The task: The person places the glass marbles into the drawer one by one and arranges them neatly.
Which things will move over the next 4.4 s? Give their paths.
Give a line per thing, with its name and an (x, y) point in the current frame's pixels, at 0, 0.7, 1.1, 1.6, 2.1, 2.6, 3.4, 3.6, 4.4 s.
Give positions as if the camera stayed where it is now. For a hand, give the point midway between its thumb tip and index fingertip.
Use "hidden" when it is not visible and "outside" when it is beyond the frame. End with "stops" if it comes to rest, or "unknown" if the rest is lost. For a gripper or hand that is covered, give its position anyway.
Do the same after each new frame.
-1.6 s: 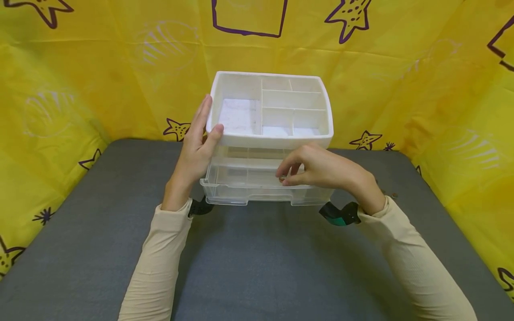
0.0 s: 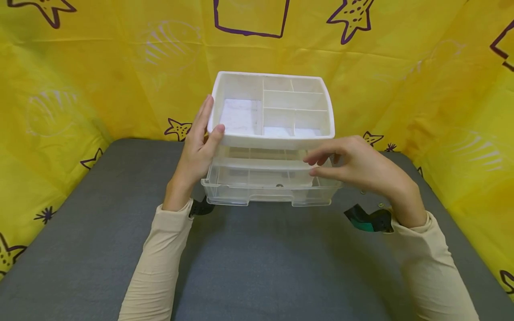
right hand: (305, 170) (335, 169) (347, 177) (357, 188) (362, 200) (367, 206) (365, 219) (367, 222) (365, 225)

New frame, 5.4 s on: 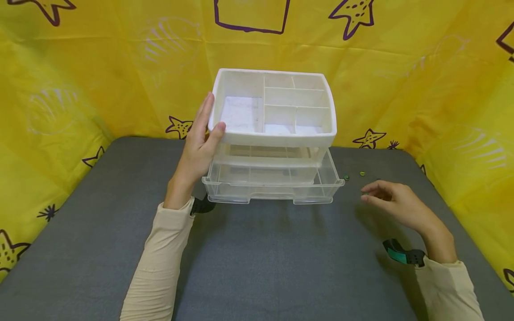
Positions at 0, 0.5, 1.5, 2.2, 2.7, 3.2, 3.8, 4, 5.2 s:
green glass marble: (365, 193) (363, 183) (356, 167) (348, 156) (334, 156) (313, 162) (298, 171) (296, 172) (281, 183)
right hand: (362, 198) (360, 188) (354, 171) (344, 162) (331, 162) (308, 166) (292, 178) (291, 180) (286, 184)

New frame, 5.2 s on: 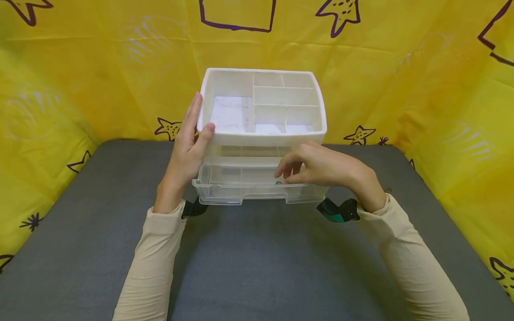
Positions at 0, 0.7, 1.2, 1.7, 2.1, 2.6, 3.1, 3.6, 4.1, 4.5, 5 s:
right hand: (278, 183) (286, 170) (309, 165) (323, 168) (334, 171) (336, 179) (348, 183) (358, 184) (362, 187) (363, 190) (364, 194)

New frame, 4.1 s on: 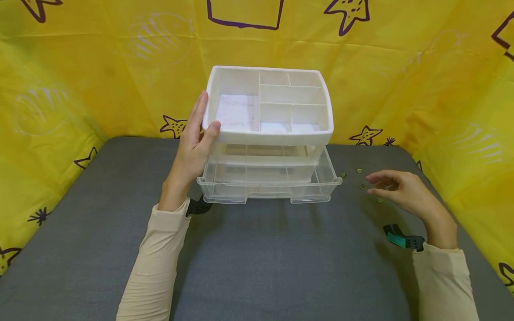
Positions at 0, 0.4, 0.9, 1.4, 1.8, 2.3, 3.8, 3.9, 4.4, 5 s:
yellow-green glass marble: (380, 200) (380, 200) (380, 200) (380, 200) (379, 200) (377, 198) (357, 176) (356, 176) (349, 174) (345, 164)
right hand: (369, 188) (369, 191) (371, 195) (374, 200) (376, 203) (374, 200) (354, 181) (352, 181) (348, 178) (343, 171)

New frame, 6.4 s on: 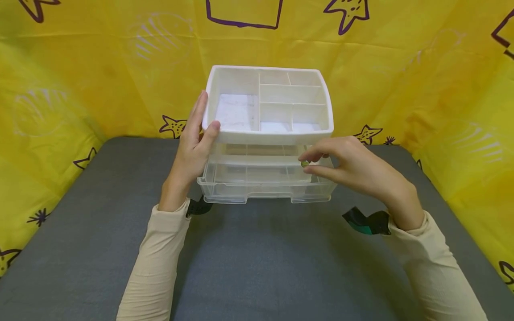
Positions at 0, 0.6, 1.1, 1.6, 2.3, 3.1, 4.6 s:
yellow-green glass marble: (304, 163) (291, 169) (288, 175) (285, 179) (273, 182) stops
right hand: (302, 168) (288, 175) (285, 180) (282, 182) (287, 172) (318, 158) (342, 165)

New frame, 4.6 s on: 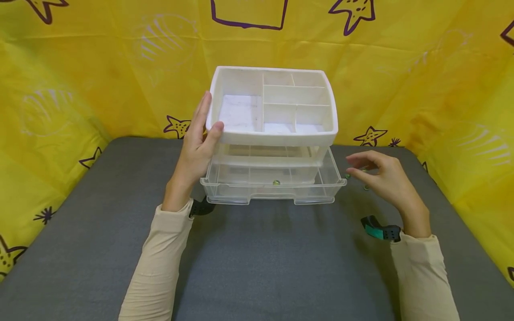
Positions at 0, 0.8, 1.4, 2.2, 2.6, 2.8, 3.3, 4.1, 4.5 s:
olive glass marble: (366, 188) hidden hidden (366, 189) (363, 190) (361, 188) (358, 181) (361, 162) (363, 157)
right hand: (346, 166) (353, 176) (356, 183) (361, 191) (359, 193) (357, 191) (355, 183) (359, 165) (361, 160)

